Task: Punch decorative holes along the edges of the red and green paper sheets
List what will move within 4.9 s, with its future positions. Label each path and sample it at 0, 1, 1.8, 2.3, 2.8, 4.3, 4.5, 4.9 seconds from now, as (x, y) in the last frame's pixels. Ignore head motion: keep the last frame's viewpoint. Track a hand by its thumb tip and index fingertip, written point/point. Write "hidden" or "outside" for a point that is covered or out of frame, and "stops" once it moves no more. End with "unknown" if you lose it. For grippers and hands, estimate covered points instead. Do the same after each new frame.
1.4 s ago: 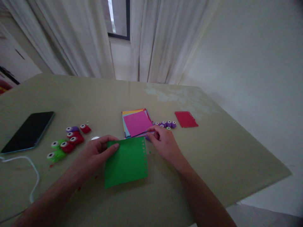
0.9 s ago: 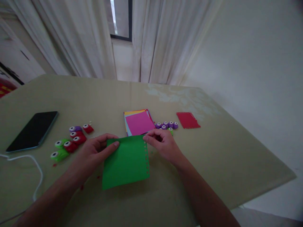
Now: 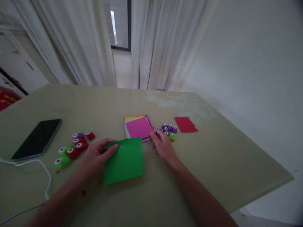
green paper sheet: (125, 161) (129, 166) (129, 173) (129, 169) (126, 167) (126, 173) stops
red craft punch: (90, 135) (96, 139) (130, 158) (145, 141) (146, 142) (143, 146) stops
left hand: (121, 146)/(120, 145) (98, 140)/(99, 140) (129, 161)/(132, 153) (125, 160)/(119, 154) (122, 155)/(121, 150) (124, 154)/(123, 156) stops
right hand: (150, 133)/(148, 138) (142, 145)/(141, 150) (124, 168)/(125, 156) (143, 140)/(140, 139) (143, 145)/(140, 143) (141, 145)/(140, 146) stops

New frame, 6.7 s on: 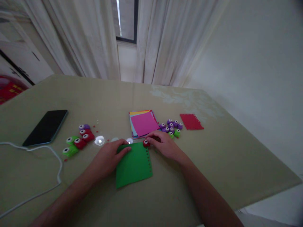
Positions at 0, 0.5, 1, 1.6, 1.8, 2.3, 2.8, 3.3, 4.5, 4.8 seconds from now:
green paper sheet: (134, 164) (134, 164) (132, 165) (122, 171) (123, 172) (128, 171) (128, 172) (127, 171) (123, 161) (124, 154)
red craft punch: (146, 143) (146, 143) (147, 143) (145, 145) (143, 146) (142, 146) (141, 146) (140, 148) (144, 149) (143, 151)
left hand: (130, 147)/(128, 150) (131, 147)/(129, 149) (129, 147)/(128, 149) (121, 158)/(126, 147) (123, 156)/(126, 147) (130, 150)/(133, 143) (133, 151)/(132, 149) (131, 149)/(133, 145) (123, 151)/(125, 130) (125, 143)/(125, 142)
right hand: (146, 139)/(145, 141) (146, 139)/(145, 141) (144, 143)/(144, 141) (144, 145)/(143, 143) (141, 148)/(141, 144) (139, 148)/(138, 143) (138, 148)/(137, 143) (137, 152)/(136, 146) (142, 153)/(140, 150) (142, 154)/(140, 151)

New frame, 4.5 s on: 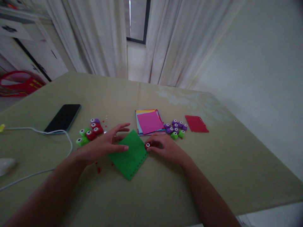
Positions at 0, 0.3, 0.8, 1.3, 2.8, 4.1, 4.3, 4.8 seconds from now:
green paper sheet: (129, 155) (130, 149) (129, 142) (132, 138) stops
left hand: (130, 146)/(132, 126) (131, 139)/(131, 138) (130, 136)/(118, 115) (132, 135)/(128, 128) stops

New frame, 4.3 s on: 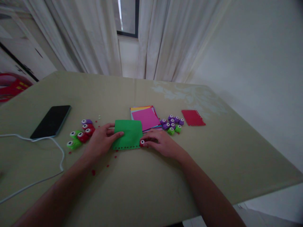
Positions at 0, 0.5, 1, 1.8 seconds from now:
right hand: (142, 144)/(139, 143) (142, 144)/(139, 143) (142, 144)/(140, 142) (143, 139)/(149, 141)

